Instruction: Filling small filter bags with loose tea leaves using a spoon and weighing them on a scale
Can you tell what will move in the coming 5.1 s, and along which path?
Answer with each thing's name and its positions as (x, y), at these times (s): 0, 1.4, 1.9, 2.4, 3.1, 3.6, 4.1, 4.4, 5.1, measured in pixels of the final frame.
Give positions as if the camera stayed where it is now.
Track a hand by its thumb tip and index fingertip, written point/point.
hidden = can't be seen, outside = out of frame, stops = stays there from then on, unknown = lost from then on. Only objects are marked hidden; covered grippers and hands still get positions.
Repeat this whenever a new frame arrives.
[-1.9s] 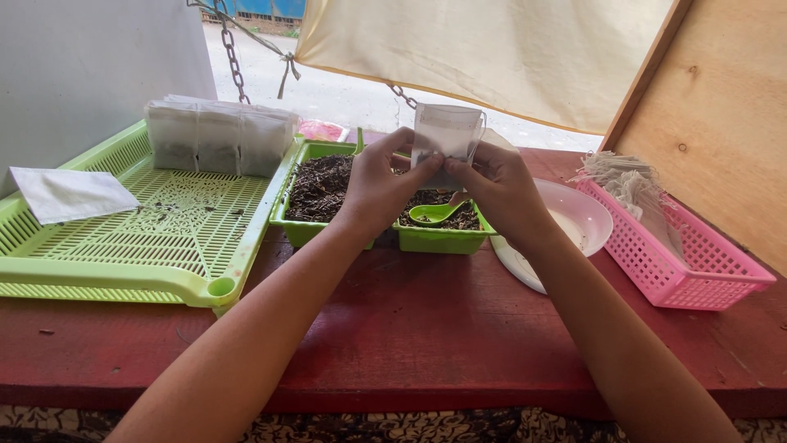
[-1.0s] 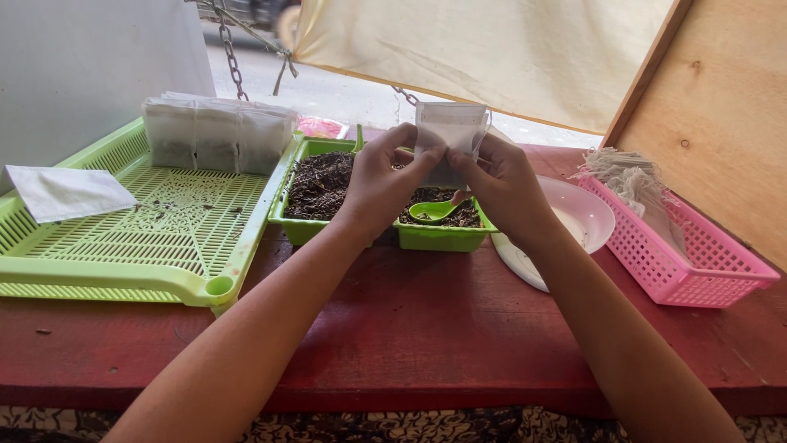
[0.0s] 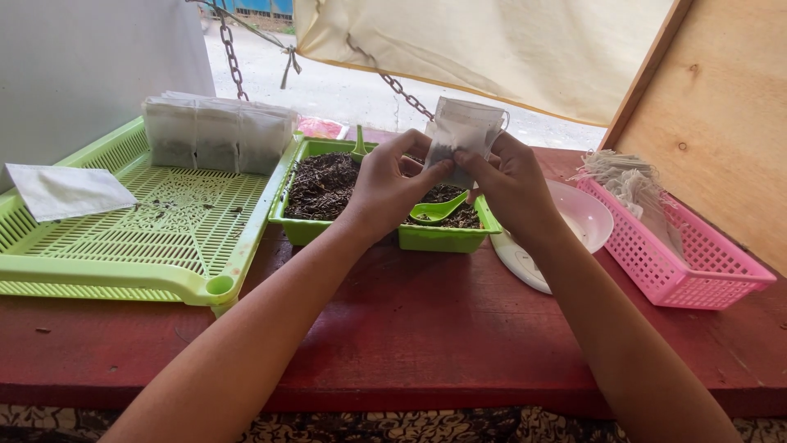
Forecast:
white filter bag filled with tea: (465, 138) (454, 131) (454, 127) (494, 140) (590, 188) (569, 209) (568, 223) (563, 214) (563, 214)
left hand: (454, 164)/(443, 154) (443, 162)/(438, 147) (447, 158)/(439, 143) (493, 170)/(481, 158) (590, 178)/(586, 178) (554, 190)/(551, 191) (573, 202)/(556, 213) (563, 181)/(551, 182) (500, 169)/(497, 181)
right hand: (459, 154)/(453, 144) (450, 150)/(452, 145) (449, 164)/(454, 148) (508, 173)/(511, 171) (608, 196)/(602, 192) (590, 214)/(588, 236) (579, 216)/(577, 242) (614, 204)/(591, 203) (629, 209)/(616, 212)

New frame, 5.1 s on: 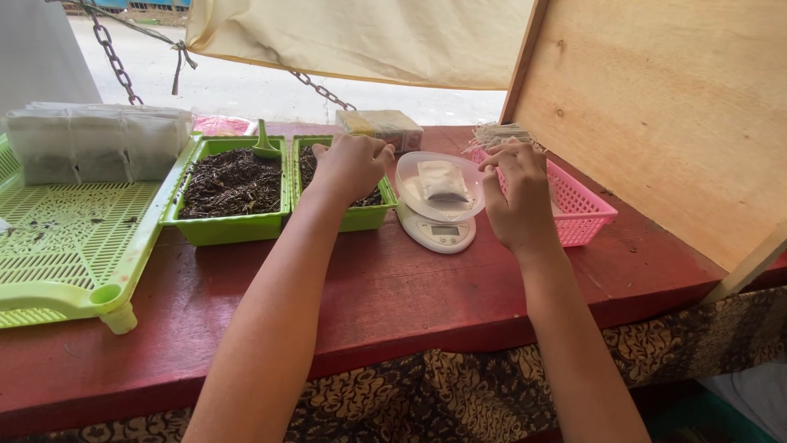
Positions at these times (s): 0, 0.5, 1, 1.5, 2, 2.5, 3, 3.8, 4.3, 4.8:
left hand: (386, 148)/(388, 160) (379, 152)/(383, 148) (384, 164)/(388, 160) (398, 156)/(397, 155) (400, 153)/(395, 157) (403, 156)/(397, 158) (407, 154)/(407, 156) (416, 156)/(419, 158) (430, 158)/(423, 164) (443, 155)/(432, 182)
right hand: (490, 170)/(482, 174) (489, 172)/(482, 178) (485, 174)/(480, 181) (484, 179)/(478, 184) (483, 180)/(477, 184) (483, 180)/(477, 184) (483, 180)/(476, 184) (467, 154)/(465, 152) (459, 164)/(465, 171) (458, 162)/(462, 189)

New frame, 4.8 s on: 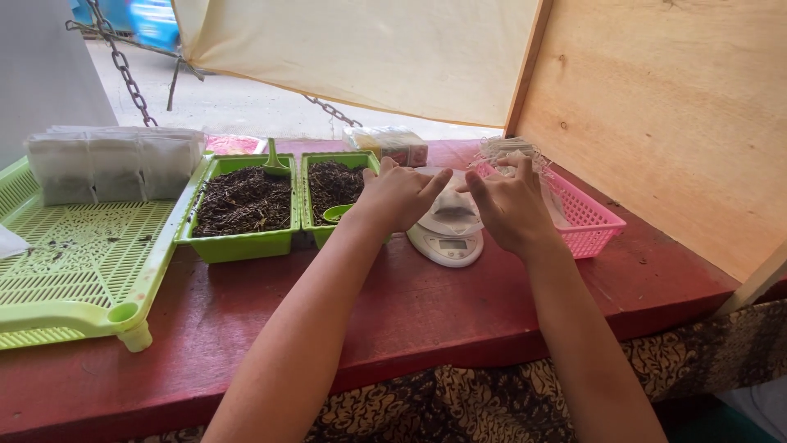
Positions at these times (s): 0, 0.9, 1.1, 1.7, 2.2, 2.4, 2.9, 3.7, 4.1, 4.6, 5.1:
white filter bag filled with tea: (451, 198) (457, 168) (453, 163) (397, 149) (200, 128) (157, 143) (148, 168) (162, 171) (166, 170) (163, 172) (156, 170)
left hand: (450, 170)/(440, 196) (459, 169)/(432, 146) (454, 161)/(447, 151) (393, 147)/(392, 121) (186, 117)/(177, 115) (131, 133)/(134, 117) (120, 159)/(127, 152) (157, 189)/(153, 185) (151, 186)/(143, 186) (159, 193)/(156, 191) (155, 187)/(149, 190)
right hand: (466, 176)/(469, 203) (470, 170)/(468, 158) (470, 167)/(478, 154) (390, 143)/(392, 140) (210, 129)/(219, 126) (178, 137)/(176, 131) (178, 161)/(166, 168) (184, 158)/(176, 147) (193, 162)/(188, 147) (183, 157)/(182, 150) (163, 144)/(171, 135)

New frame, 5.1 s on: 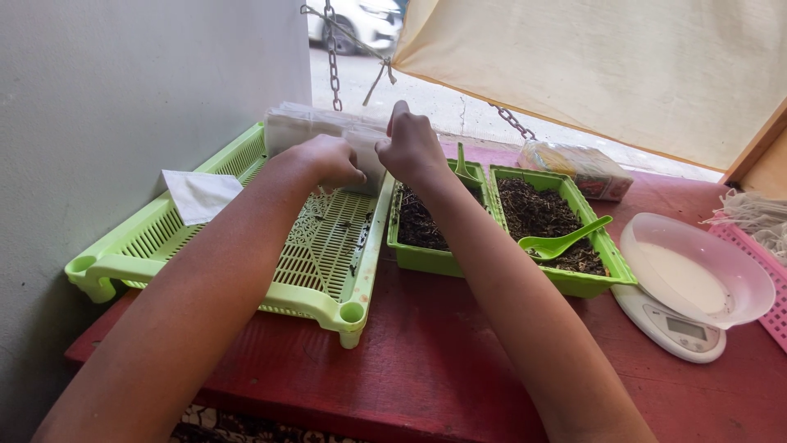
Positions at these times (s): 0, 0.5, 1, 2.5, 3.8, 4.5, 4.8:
empty white filter bag: hidden hidden hidden hidden (753, 188) (603, 217) (603, 231)
left hand: (360, 178)/(351, 178) (361, 174)/(355, 178) (416, 131)/(406, 138) outside (723, 192)/(668, 161) (596, 224)/(579, 227) (638, 256)/(628, 231)
right hand: (382, 141)/(391, 133) (401, 119)/(399, 121) (630, 208)/(633, 212) outside (762, 202)/(754, 179) (646, 207)/(633, 202) (623, 220)/(606, 212)

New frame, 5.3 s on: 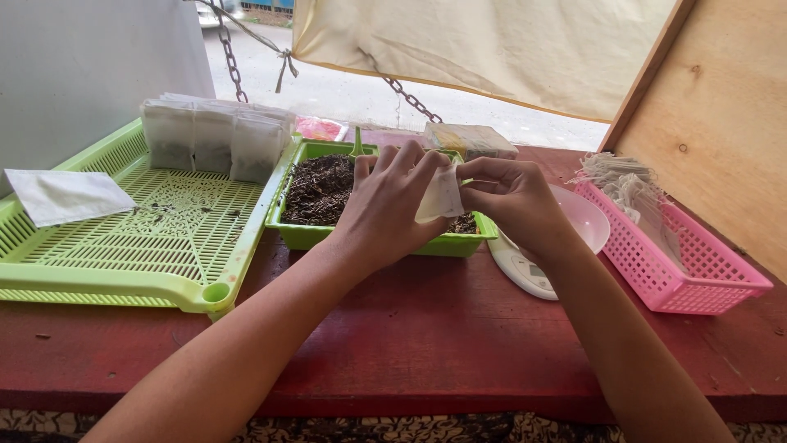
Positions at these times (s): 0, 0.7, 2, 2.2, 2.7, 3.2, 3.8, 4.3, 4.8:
empty white filter bag: (439, 194) (440, 198) (442, 201) (442, 201) (445, 203) (443, 201) (457, 182) (442, 197) (443, 206)
left hand: (443, 222)/(444, 167) (450, 224)/(442, 172) (450, 226)/(443, 175) (453, 227)/(446, 175) (454, 230)/(450, 183) (434, 220)/(447, 159) (434, 203)/(453, 153) (456, 232)/(460, 147) (454, 241)/(443, 179)
right hand: (449, 195)/(443, 173) (448, 197)/(443, 178) (450, 195)/(448, 188) (449, 200)/(446, 190) (444, 197)/(445, 194) (445, 197)/(442, 189) (467, 175)/(456, 166) (458, 204)/(450, 191) (444, 203)/(443, 195)

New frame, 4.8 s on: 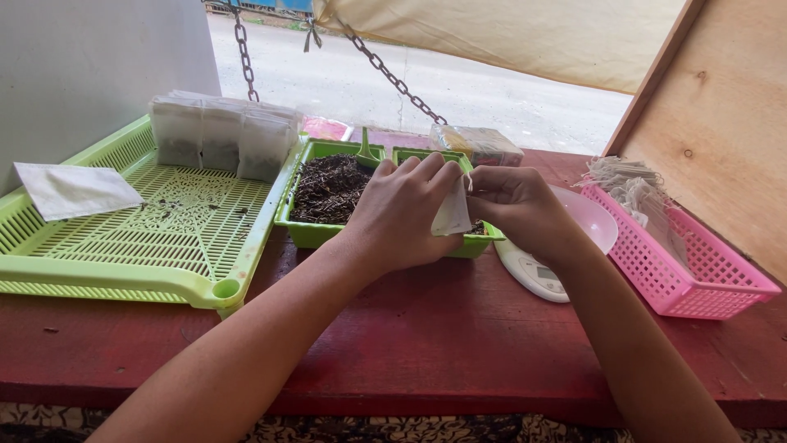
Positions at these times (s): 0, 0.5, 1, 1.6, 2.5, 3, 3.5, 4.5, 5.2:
empty white filter bag: (451, 207) (438, 192) (384, 145) (386, 144) (401, 153) (404, 159) (407, 162) (417, 171) (425, 189)
green plastic spoon: (459, 208) (462, 204) (439, 210) (448, 155) (447, 180) (457, 195) (465, 201) (473, 178) (478, 175)
left hand: (462, 241)/(452, 179) (449, 213)/(432, 174) (406, 134)/(405, 147) (408, 140)/(401, 146) (426, 155)/(412, 153) (429, 166)/(417, 162) (430, 170)/(418, 166) (435, 180)/(421, 174) (438, 211)/(424, 191)
right hand: (452, 204)/(452, 195) (488, 171)/(477, 164) (479, 208)/(482, 197) (487, 152)/(493, 152) (474, 169)/(462, 163) (484, 180)/(464, 172) (475, 183)/(478, 189) (513, 154)/(505, 163) (521, 144)/(511, 159)

